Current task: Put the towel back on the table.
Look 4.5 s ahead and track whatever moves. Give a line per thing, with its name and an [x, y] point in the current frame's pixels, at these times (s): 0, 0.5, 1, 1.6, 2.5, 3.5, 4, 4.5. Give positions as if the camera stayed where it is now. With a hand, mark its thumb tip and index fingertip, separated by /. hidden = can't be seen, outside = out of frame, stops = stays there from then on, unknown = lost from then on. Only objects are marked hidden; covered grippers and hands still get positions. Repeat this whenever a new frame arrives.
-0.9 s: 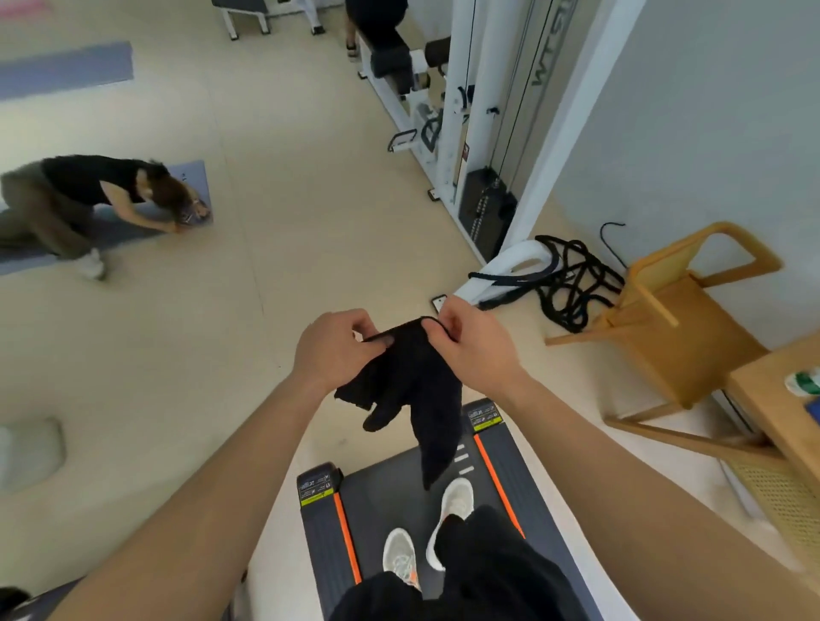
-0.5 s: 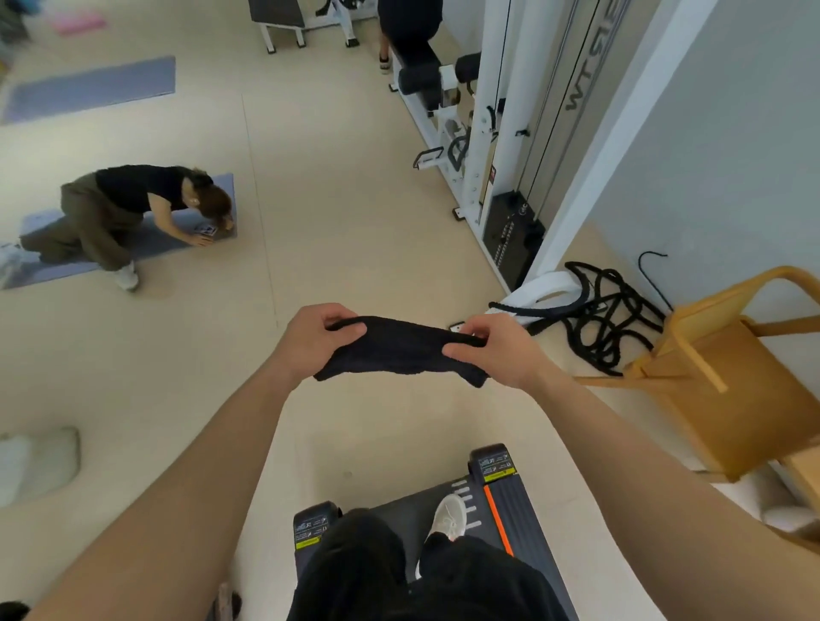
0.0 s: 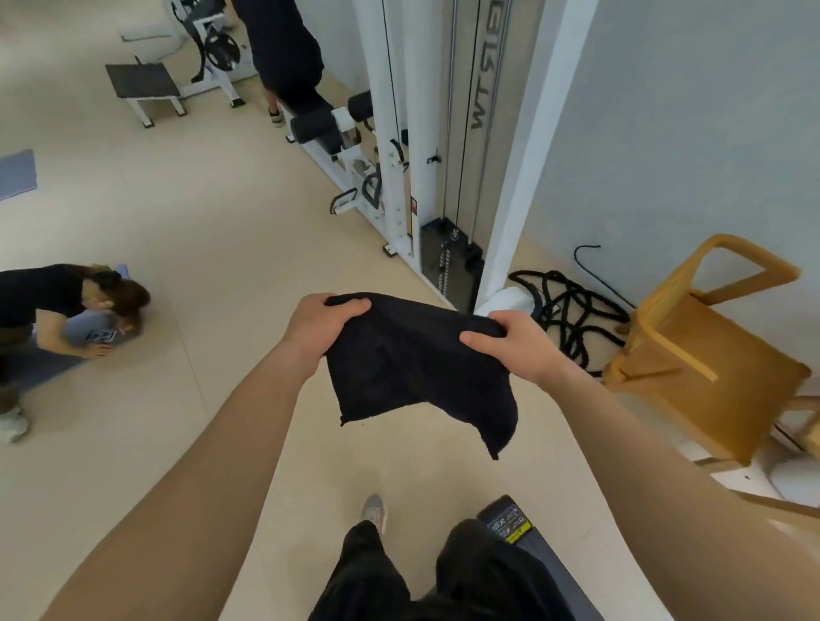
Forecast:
black towel: [420, 361] [431, 255] [628, 213] outside outside outside outside outside
left hand: [372, 302]/[366, 310] [406, 204]/[413, 209] [659, 125]/[661, 117] outside outside outside outside outside
right hand: [460, 334]/[472, 343] [485, 221]/[480, 226] [731, 181]/[728, 174] outside outside outside outside outside

